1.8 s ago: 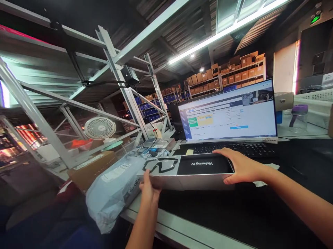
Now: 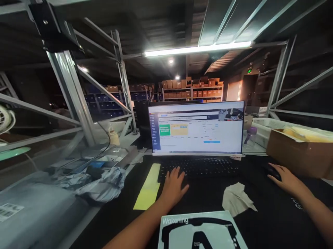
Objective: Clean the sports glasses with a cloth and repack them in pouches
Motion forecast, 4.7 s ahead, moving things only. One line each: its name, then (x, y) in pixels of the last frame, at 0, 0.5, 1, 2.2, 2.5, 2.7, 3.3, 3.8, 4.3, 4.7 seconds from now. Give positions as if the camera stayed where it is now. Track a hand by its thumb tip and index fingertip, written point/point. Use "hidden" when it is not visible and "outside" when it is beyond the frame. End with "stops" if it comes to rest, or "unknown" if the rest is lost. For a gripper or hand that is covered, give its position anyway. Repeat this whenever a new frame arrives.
left hand: (186, 186)/(185, 174) (184, 184)/(181, 173) (183, 184)/(180, 173) (182, 183)/(179, 173) (182, 181)/(178, 172) (179, 179)/(175, 170) (180, 183)/(175, 171) (178, 179)/(176, 173) stops
right hand: (268, 174)/(266, 165) (268, 176)/(265, 168) (269, 177)/(265, 169) (263, 165)/(267, 158) (215, 165)/(215, 159) (196, 171)/(197, 164) (189, 172)/(188, 167) (190, 172)/(188, 169) (188, 171)/(188, 170) (188, 170)/(188, 167)

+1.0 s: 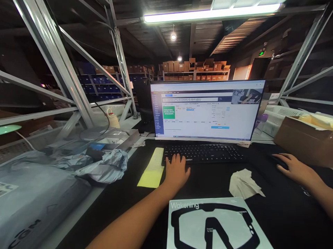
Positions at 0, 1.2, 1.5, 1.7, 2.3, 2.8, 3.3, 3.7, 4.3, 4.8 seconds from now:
black computer mouse: (281, 163) (282, 155) (279, 162) stops
left hand: (188, 167)/(185, 157) (187, 167)/(183, 157) (187, 165)/(183, 156) (184, 163)/(180, 154) (185, 166)/(180, 155) (182, 163)/(180, 157) stops
right hand: (277, 164)/(272, 155) (274, 152)/(278, 145) (223, 151)/(224, 144) (202, 156)/(203, 149) (194, 156)/(193, 151) (196, 156)/(193, 153) (193, 155)/(193, 155) (194, 154)/(193, 151) (196, 155)/(192, 151) (193, 157)/(192, 150)

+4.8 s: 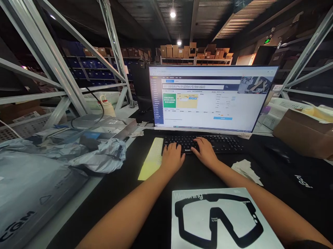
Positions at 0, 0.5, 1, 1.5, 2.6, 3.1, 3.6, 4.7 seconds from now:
left hand: (183, 153)/(181, 148) (183, 154)/(180, 148) (183, 154)/(180, 148) (182, 154)/(180, 148) (179, 150)/(169, 141) (180, 153)/(174, 146) (180, 155)/(176, 145) (181, 156)/(180, 149)
right hand: (193, 148)/(193, 141) (190, 150)/(188, 148) (192, 146)/(189, 143) (195, 148)/(191, 141) (207, 146)/(197, 140) (195, 149)/(191, 144) (187, 149)/(183, 145) (193, 146)/(190, 144)

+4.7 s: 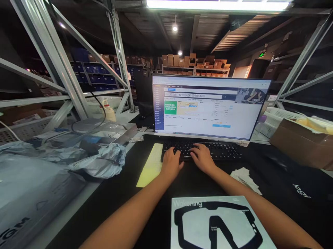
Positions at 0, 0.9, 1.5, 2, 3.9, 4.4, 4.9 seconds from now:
right hand: (192, 152)/(189, 150) (205, 146)/(207, 141) (196, 152)/(195, 145) (190, 156)/(187, 154) (220, 139)/(221, 135) (274, 161)/(274, 153) unknown

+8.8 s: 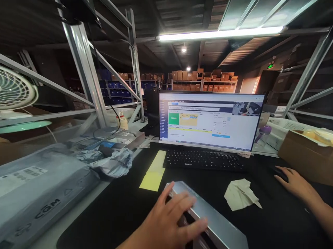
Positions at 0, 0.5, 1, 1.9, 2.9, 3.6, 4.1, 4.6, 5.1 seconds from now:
silver glasses box sleeve: (204, 220) (204, 224) (209, 223) (209, 227) (209, 227) (208, 227) stops
left hand: (189, 240)/(205, 222) (193, 248)/(195, 199) outside/(195, 199) outside/(196, 199) outside/(196, 199) (191, 245)/(196, 199) stops

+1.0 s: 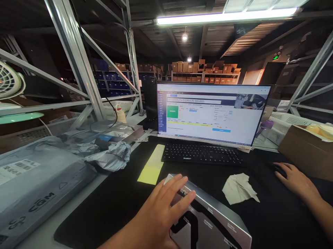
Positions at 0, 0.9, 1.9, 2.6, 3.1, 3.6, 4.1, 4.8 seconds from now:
left hand: outside/(193, 194) (188, 248)/(194, 195) (187, 245)/(193, 194) (187, 239)/(193, 195) (187, 237)/(193, 194) (186, 237)/(193, 195) (186, 238)/(193, 194) (186, 235)/(193, 194)

